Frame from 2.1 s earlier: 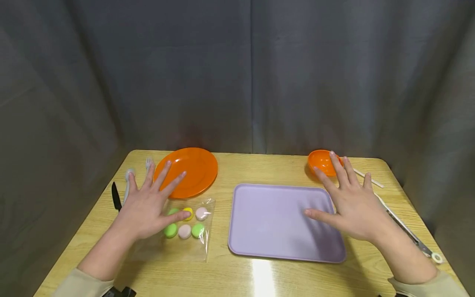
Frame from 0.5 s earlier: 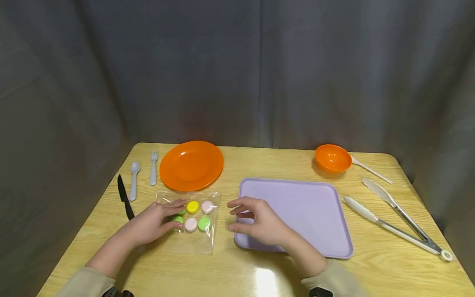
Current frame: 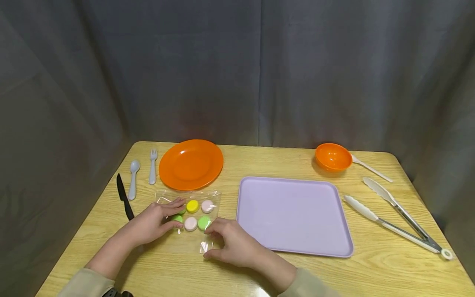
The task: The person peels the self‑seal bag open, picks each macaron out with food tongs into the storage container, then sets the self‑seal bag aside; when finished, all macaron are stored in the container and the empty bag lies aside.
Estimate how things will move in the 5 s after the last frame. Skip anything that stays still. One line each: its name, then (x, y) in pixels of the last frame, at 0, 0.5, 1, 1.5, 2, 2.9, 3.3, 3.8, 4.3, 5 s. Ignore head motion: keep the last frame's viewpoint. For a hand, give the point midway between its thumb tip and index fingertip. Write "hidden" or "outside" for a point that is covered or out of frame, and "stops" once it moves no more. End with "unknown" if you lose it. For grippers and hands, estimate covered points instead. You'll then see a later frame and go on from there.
right hand: (208, 239) (207, 243) (211, 237) (220, 233) (212, 233) (215, 224) (219, 220) (219, 215) (219, 210) (218, 203)

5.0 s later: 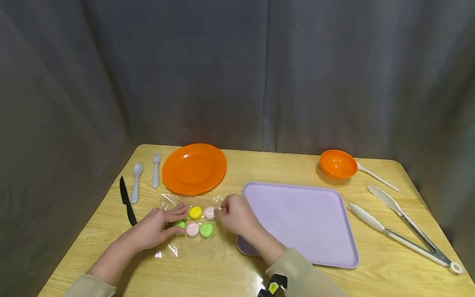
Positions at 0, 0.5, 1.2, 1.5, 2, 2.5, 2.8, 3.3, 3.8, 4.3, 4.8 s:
left hand: (192, 217) (192, 218) (192, 218) (192, 218) (192, 218) (192, 217) (194, 217) (202, 222) (198, 215) (202, 223) (196, 217)
right hand: (221, 208) (231, 210) (228, 201) (221, 202) (235, 201) (227, 224) (225, 223) stops

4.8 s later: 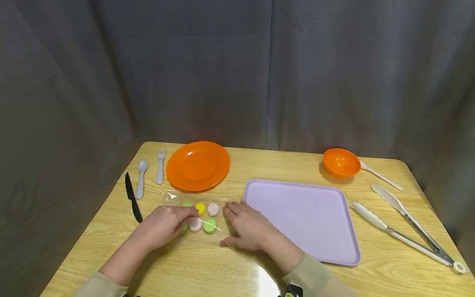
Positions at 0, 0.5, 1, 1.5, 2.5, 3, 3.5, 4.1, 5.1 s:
white-tipped metal tongs: (410, 229) (410, 229) (410, 229) (410, 229) (410, 229) (410, 229) (410, 229) (408, 230) (405, 221)
right hand: (224, 220) (224, 219) (224, 218) (225, 220) (290, 206) (344, 206) (390, 214) (404, 227) (397, 224)

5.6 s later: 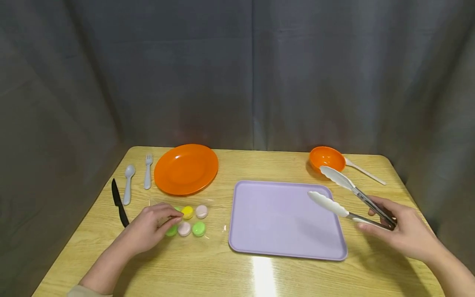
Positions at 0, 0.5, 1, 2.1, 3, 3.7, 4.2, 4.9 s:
white-tipped metal tongs: (358, 206) (314, 211) (282, 218) (236, 221) (234, 224) (265, 213) (287, 201) (291, 201)
green macaron: (199, 229) (199, 229) (199, 229) (199, 229) (202, 227) (229, 211) (254, 195) (258, 195)
right hand: (355, 212) (316, 215) (284, 219) (247, 219) (243, 221) (270, 212) (292, 203) (294, 202)

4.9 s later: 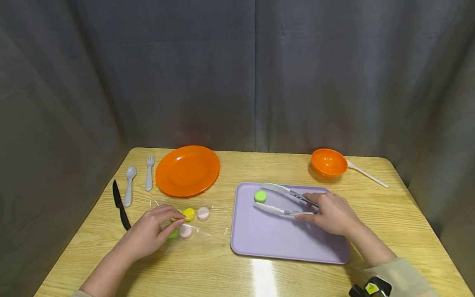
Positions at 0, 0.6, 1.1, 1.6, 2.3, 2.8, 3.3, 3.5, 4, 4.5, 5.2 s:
white-tipped metal tongs: (294, 204) (272, 217) (248, 223) (237, 220) (232, 221) (247, 220) (285, 212) (301, 209) (318, 212) (305, 212) (250, 218)
pink macaron: (203, 214) (203, 214) (203, 214) (203, 214) (201, 214) (216, 212) (251, 200) (267, 195) (286, 197) stops
right hand: (296, 204) (279, 218) (256, 223) (245, 221) (242, 225) (256, 222) (290, 218) (306, 217) (323, 221) (311, 220) (257, 217)

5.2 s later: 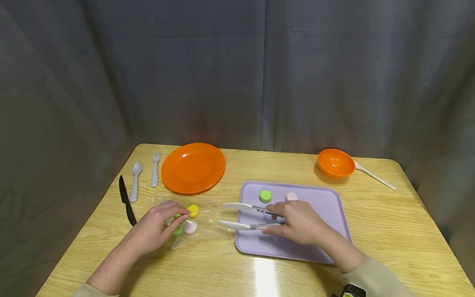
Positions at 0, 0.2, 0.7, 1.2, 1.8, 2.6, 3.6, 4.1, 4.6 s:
white-tipped metal tongs: (255, 217) (245, 217) (229, 220) (224, 223) (260, 216) (333, 205) (347, 206) (298, 213) (259, 218)
pink macaron: (191, 227) (191, 227) (191, 227) (191, 226) (224, 216) (296, 195) (317, 199) stops
right hand: (263, 217) (254, 216) (239, 218) (235, 222) (267, 216) (337, 206) (348, 211) (304, 217) (266, 218)

